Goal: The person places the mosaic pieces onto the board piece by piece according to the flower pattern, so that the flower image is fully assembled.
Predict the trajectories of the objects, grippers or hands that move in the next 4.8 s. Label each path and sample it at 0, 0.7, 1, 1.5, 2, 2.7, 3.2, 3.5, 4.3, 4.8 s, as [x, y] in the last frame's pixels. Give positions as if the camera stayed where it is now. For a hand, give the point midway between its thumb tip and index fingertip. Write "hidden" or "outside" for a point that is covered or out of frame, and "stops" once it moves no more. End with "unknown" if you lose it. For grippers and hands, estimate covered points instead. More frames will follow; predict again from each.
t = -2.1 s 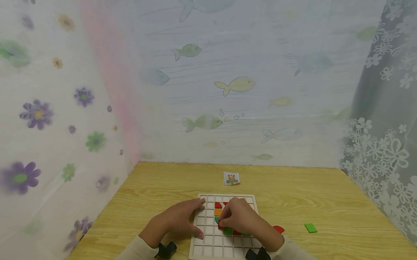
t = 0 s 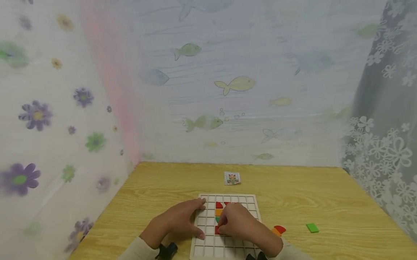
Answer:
green square tile: hidden [272, 245] [272, 245] [272, 245] [272, 245] [273, 243] [274, 243] [270, 239] [237, 234] [218, 231]
right hand: [217, 231] [238, 223] [251, 230] [269, 244] [274, 248] [275, 245] [277, 244] [273, 241] [238, 236] [220, 233]

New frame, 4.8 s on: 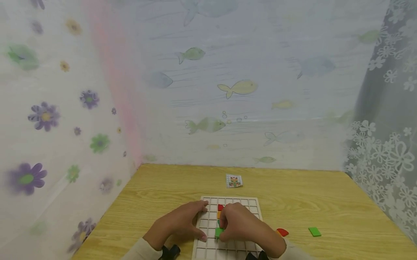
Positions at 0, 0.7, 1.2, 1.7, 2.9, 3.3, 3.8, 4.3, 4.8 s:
green square tile: [220, 233] [212, 232] stops
red quarter-circle tile: [283, 232] [283, 232] [283, 232] [283, 232] [283, 232] [283, 232] [283, 232] [284, 226] [278, 221]
right hand: [222, 235] [214, 233] [211, 234] [211, 233] [260, 228] [270, 231] [279, 232] [282, 231] [275, 224]

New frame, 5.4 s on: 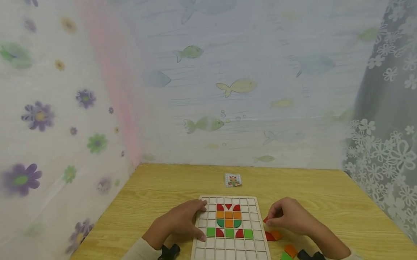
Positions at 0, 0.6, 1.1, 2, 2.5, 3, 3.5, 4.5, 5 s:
red quarter-circle tile: [267, 220] [255, 226] [253, 237] [250, 244] stops
orange square tile: [276, 235] [276, 235] hidden hidden hidden hidden hidden [277, 232] [263, 231]
right hand: [265, 223] [254, 225] [251, 234] [248, 242] [246, 243] [249, 240] [267, 234] [274, 234] [260, 233]

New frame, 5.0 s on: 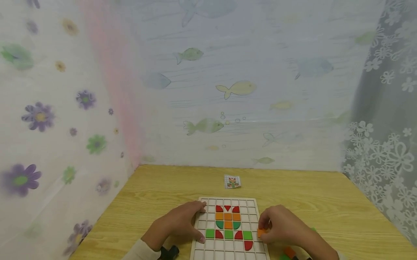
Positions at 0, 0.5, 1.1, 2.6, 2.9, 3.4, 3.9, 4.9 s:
orange square tile: [262, 233] [250, 237] [244, 243] [239, 245] stops
right hand: [259, 234] [248, 239] [241, 245] [234, 246] [236, 247] [242, 246] [258, 245] [279, 259]

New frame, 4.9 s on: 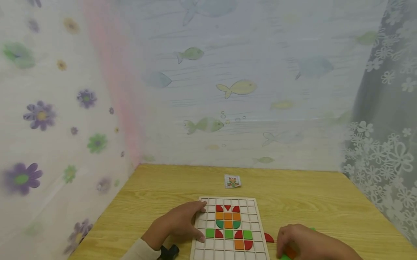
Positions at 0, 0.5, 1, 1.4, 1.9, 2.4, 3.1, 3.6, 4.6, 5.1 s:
green square tile: [285, 257] [285, 257] [279, 251] [268, 246] [256, 242] [242, 241] [232, 243] [230, 244] stops
right hand: [279, 258] [280, 259] [272, 252] [263, 246] [251, 243] [237, 243] [228, 245] [225, 247] [223, 247] [229, 246]

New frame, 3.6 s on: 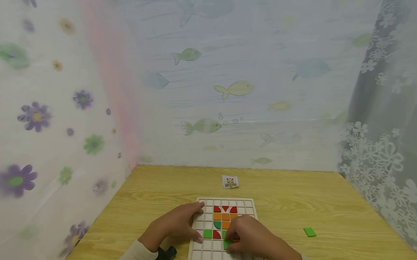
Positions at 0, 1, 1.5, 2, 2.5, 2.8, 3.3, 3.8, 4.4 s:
orange square tile: [289, 253] [289, 253] [289, 253] [289, 253] [289, 253] [289, 253] [288, 254] [281, 250] [267, 245]
right hand: [223, 248] [221, 248] [227, 246] [251, 242] [272, 247] [279, 251] [283, 253] [275, 249] [262, 245]

